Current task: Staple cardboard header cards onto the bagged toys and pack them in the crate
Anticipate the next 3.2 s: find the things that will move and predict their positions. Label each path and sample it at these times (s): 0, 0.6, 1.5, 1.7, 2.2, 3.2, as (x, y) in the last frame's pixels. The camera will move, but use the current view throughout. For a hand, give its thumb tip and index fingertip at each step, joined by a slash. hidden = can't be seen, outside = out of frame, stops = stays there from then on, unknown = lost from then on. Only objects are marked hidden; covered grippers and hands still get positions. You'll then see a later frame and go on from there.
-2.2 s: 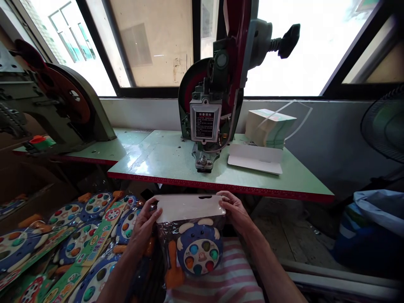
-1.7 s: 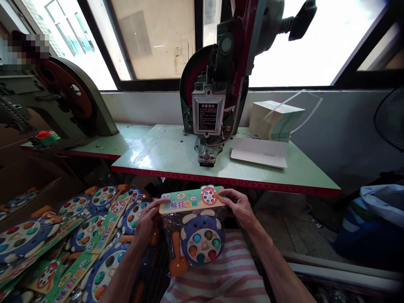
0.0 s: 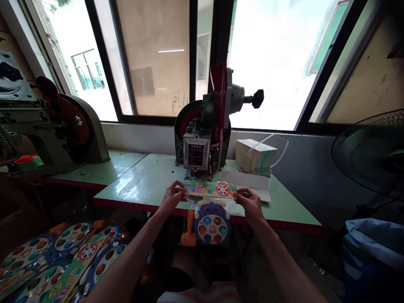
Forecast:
bagged blue whack-a-mole toy with orange hammer: (209, 224) (212, 216) (195, 213) (195, 213) (194, 213) (178, 217)
printed cardboard header card: (210, 189) (212, 182) (194, 178) (194, 177) (192, 178) (173, 183)
left hand: (188, 189)/(184, 188) (192, 180)/(185, 179) (175, 179)/(167, 180) (174, 179)/(167, 179) (182, 181)/(184, 185) (165, 187)/(165, 191)
right hand: (234, 192)/(238, 193) (232, 183)/(237, 184) (215, 179)/(219, 180) (215, 179)/(219, 180) (214, 177)/(217, 179) (196, 185)/(196, 191)

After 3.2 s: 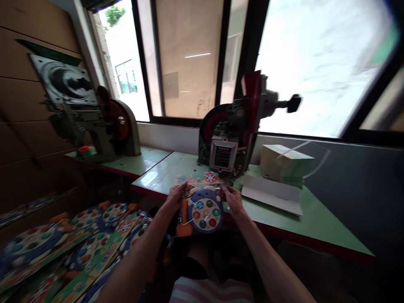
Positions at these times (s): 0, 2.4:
bagged blue whack-a-mole toy with orange hammer: (202, 211) outside
printed cardboard header card: (199, 179) outside
left hand: (191, 182)/(191, 186) outside
right hand: (221, 184)/(220, 190) outside/(158, 302)

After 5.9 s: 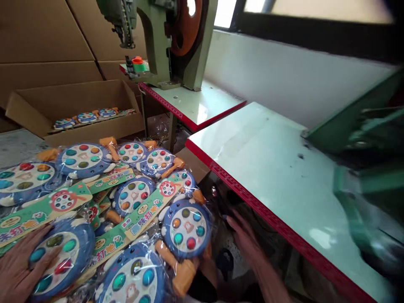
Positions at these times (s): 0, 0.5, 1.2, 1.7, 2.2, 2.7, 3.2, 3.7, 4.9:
black smartphone: (222, 206) outside outside outside outside outside outside outside outside
right hand: (228, 215)/(224, 205) outside outside unknown

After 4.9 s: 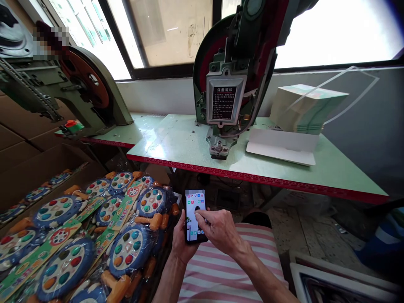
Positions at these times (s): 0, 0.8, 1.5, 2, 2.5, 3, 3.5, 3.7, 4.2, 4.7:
black smartphone: (196, 216) (194, 213) (195, 213) (192, 214) (192, 215) (190, 215) (191, 215) (192, 215) (187, 215) (188, 214)
left hand: (187, 210)/(199, 206) (185, 207)/(199, 201) (185, 208)/(199, 202) (182, 208)/(194, 200) (182, 209)/(196, 201) (180, 209)/(193, 201) stops
right hand: (197, 214)/(195, 216) (204, 240)/(198, 227) (202, 242)/(198, 224) (210, 238)/(209, 221) (205, 242)/(203, 224) (207, 234)/(207, 217) (197, 241)/(197, 221) (194, 241)/(193, 221) (204, 238)/(204, 221) (199, 241)/(199, 222)

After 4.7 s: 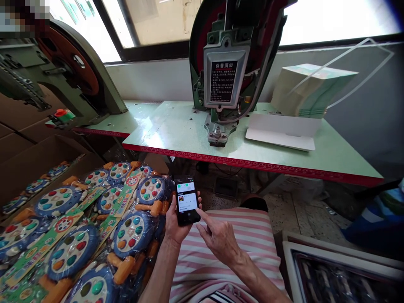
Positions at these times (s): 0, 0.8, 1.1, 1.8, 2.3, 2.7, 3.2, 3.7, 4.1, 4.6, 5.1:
right hand: (198, 225)/(197, 208) (202, 223)/(204, 204) (200, 227)/(200, 209) (199, 223)/(201, 206) (194, 230)/(195, 209) (197, 224)/(200, 205) (191, 230)/(193, 208) (186, 230)/(187, 208) (186, 230)/(188, 207) (186, 230)/(188, 206) (193, 224)/(196, 205)

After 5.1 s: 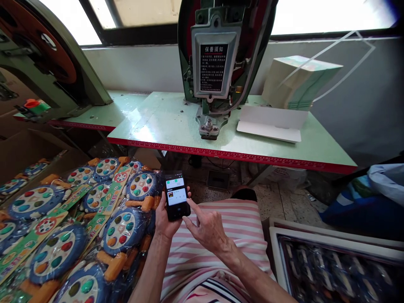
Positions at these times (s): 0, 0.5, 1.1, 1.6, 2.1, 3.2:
left hand: (166, 193)/(181, 185) (166, 193)/(180, 185) (166, 192)/(181, 183) (166, 192)/(180, 184) (166, 192)/(180, 184) (174, 195)/(188, 188)
right hand: (185, 217)/(187, 198) (183, 219)/(185, 201) (190, 225)/(186, 212) (189, 227)/(185, 214) (190, 227)/(186, 212) (191, 213)/(194, 195)

